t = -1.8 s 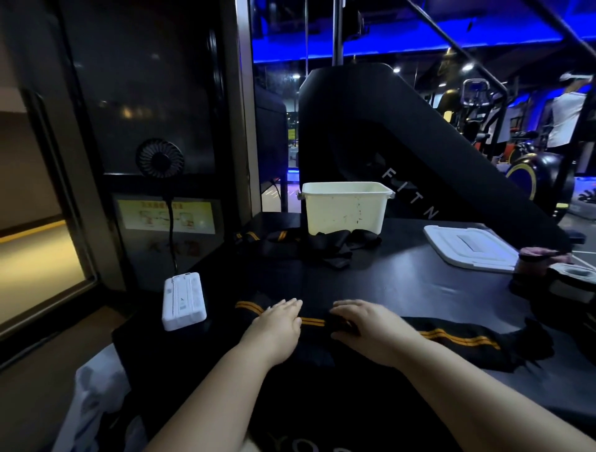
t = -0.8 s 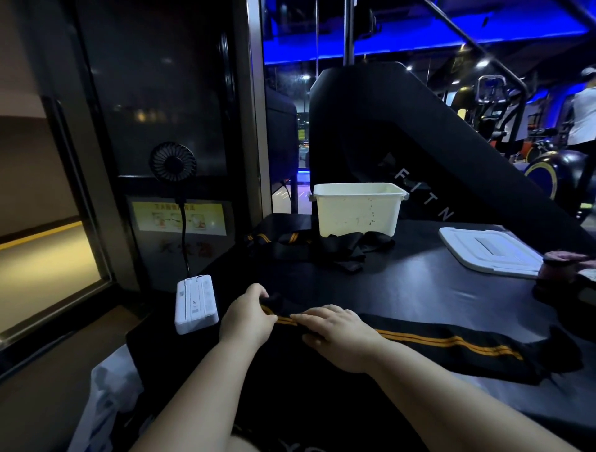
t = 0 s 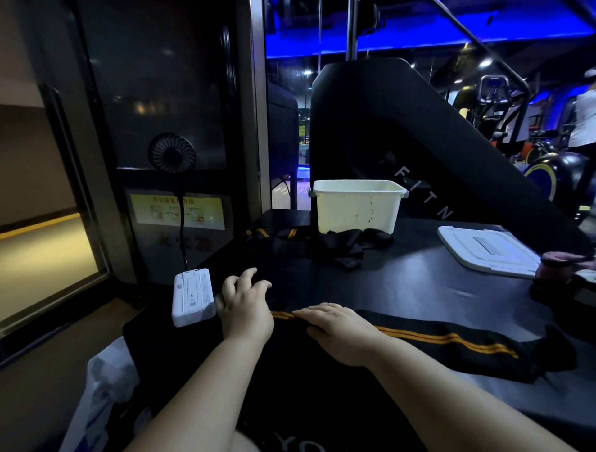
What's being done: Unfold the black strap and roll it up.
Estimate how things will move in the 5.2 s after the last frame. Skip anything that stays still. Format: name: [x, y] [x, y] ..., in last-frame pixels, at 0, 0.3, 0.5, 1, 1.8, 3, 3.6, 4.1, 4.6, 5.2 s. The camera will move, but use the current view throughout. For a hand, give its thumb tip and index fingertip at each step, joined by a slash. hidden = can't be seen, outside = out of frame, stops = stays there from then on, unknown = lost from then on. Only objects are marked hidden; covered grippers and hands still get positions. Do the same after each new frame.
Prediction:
black strap with orange stripes: [387, 336] [367, 335] stops
black strap with orange stripes: [278, 235] [278, 235] [278, 235] [278, 235] [301, 229] [303, 206] [308, 202] [317, 205] [332, 187] [323, 202]
plain black strap: [352, 243] [352, 243] [352, 243] [352, 243] [352, 243] hidden hidden hidden [325, 226] [309, 222]
left hand: [256, 301]/[269, 280] [288, 302]/[282, 290] [299, 309]/[282, 289] [308, 278]/[295, 276] [294, 228]/[285, 227] [292, 212]/[284, 215] [298, 207]/[303, 210] [310, 211]/[311, 219] [319, 222]/[319, 227] [295, 210]/[297, 210]
right hand: [308, 324]/[291, 306] [322, 325]/[311, 305] [323, 326]/[312, 304] [339, 302]/[330, 289] [321, 232]/[318, 225] [313, 202]/[320, 206] [310, 212]/[321, 202] [319, 220]/[323, 208] [335, 195]/[347, 187] [323, 212]/[326, 207]

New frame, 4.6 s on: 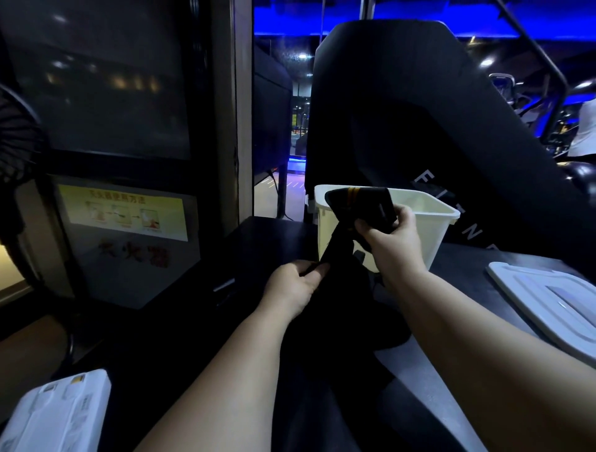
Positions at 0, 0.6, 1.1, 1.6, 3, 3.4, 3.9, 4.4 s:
black strap with orange stripes: [359, 210] [341, 236] [348, 250] [384, 247] [520, 303] [591, 421] outside outside
plain black strap: [337, 270] [311, 264] [310, 262] [315, 266] [387, 290] [373, 293] stops
left hand: [327, 263]/[326, 268] [287, 239]/[291, 239] [304, 251]/[291, 241] [285, 270]/[286, 258] [384, 263]/[382, 272] [513, 363]/[492, 368] [557, 431]/[479, 365] [455, 426]/[393, 383]
right hand: [357, 219]/[379, 207] [336, 249]/[340, 239] [340, 271]/[341, 263] [380, 255]/[382, 248] [519, 298]/[520, 286] [559, 388]/[557, 392] outside outside

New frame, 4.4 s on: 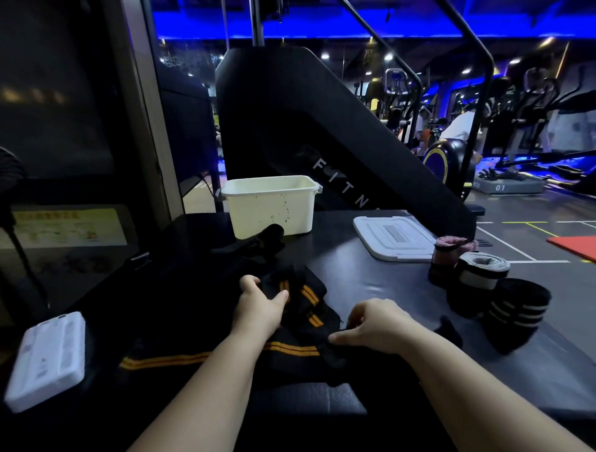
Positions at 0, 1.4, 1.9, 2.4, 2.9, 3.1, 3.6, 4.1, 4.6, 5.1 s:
black strap with orange stripes: [303, 300] [333, 303] [332, 305] [313, 305] [310, 304] [308, 301] [299, 301] [303, 305] [299, 304] [291, 308]
left hand: [283, 288]/[257, 279] [279, 305]/[264, 297] [303, 330]/[277, 303] [300, 333]/[273, 300] [286, 333]/[266, 300] [288, 317]/[273, 304] [265, 291]/[254, 286] [281, 311]/[280, 303] [265, 305]/[258, 308] [240, 296]/[230, 295]
right hand: [326, 337]/[350, 331] [424, 311]/[405, 301] [378, 309]/[407, 302] [321, 316]/[318, 295] [326, 312]/[318, 293] [326, 313]/[321, 282] [325, 316]/[317, 288] [324, 315]/[315, 303] stops

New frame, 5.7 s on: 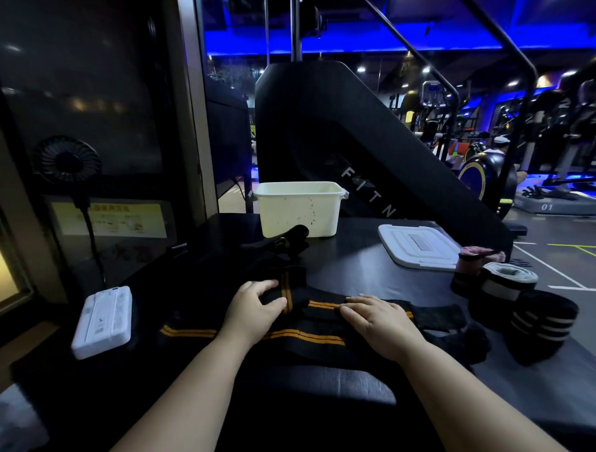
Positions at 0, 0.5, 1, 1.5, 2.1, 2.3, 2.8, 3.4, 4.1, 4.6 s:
black strap with orange stripes: [312, 300] [316, 303] [319, 307] [319, 311] [344, 312] [340, 313] [341, 305] [348, 342] [327, 339] [326, 339]
left hand: [281, 295]/[276, 278] [229, 292]/[209, 282] [302, 318]/[297, 294] [297, 324]/[289, 301] [302, 298]/[290, 287] [297, 295]/[287, 290] [296, 270]/[291, 281] [304, 312]/[297, 316] [420, 376]/[412, 329] [420, 372]/[410, 329]
right hand: [342, 308]/[336, 303] [340, 309]/[335, 304] [340, 317]/[335, 308] [344, 325]/[338, 311] [392, 315]/[403, 305] [392, 319]/[410, 309] [408, 296]/[406, 281] [420, 328]/[413, 322] [454, 333]/[461, 317] [465, 347]/[465, 330]

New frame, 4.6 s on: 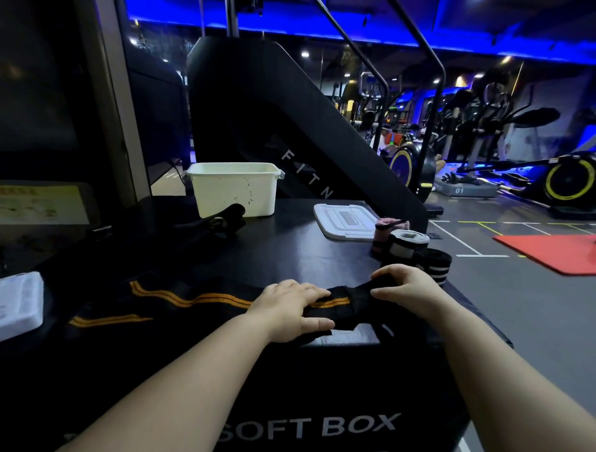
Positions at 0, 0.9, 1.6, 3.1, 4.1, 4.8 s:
black strap with orange stripes: [256, 303] [253, 303] [252, 300] [248, 301] [284, 304] [279, 306]
left hand: [334, 319]/[329, 287] [334, 320]/[329, 285] [326, 319]/[327, 288] [304, 307]/[304, 279] [276, 300]/[275, 279] [246, 301]/[241, 281]
right hand: [371, 296]/[371, 283] [368, 290]/[385, 304] [369, 297]/[392, 300] [335, 300]/[336, 285] [290, 301]/[297, 279] [300, 302]/[304, 286]

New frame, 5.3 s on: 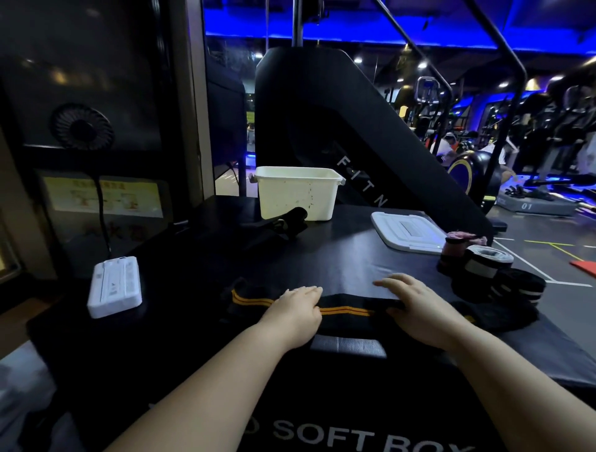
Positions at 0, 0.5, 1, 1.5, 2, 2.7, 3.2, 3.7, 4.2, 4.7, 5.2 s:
black strap with orange stripes: [359, 312] [344, 312] [340, 312] [344, 315] [385, 322] [384, 315] [384, 317] [386, 311] [384, 307] [384, 307] [381, 303]
left hand: [314, 301]/[321, 282] [304, 303]/[290, 282] [301, 304]/[282, 282] [312, 303]/[303, 284] [336, 307]/[346, 293] [358, 283]/[361, 286] [354, 280]/[336, 272] [355, 265]/[348, 256] [349, 267]/[348, 245] [352, 265]/[342, 261] [355, 260]/[340, 250]
right hand: [385, 307]/[371, 281] [347, 308]/[339, 287] [348, 309]/[338, 288] [352, 318]/[355, 296] [382, 308]/[390, 309] [383, 277]/[401, 300] [374, 277]/[381, 288] [375, 266]/[390, 274] [375, 273]/[369, 249] [367, 265]/[377, 275] [367, 259]/[373, 262]

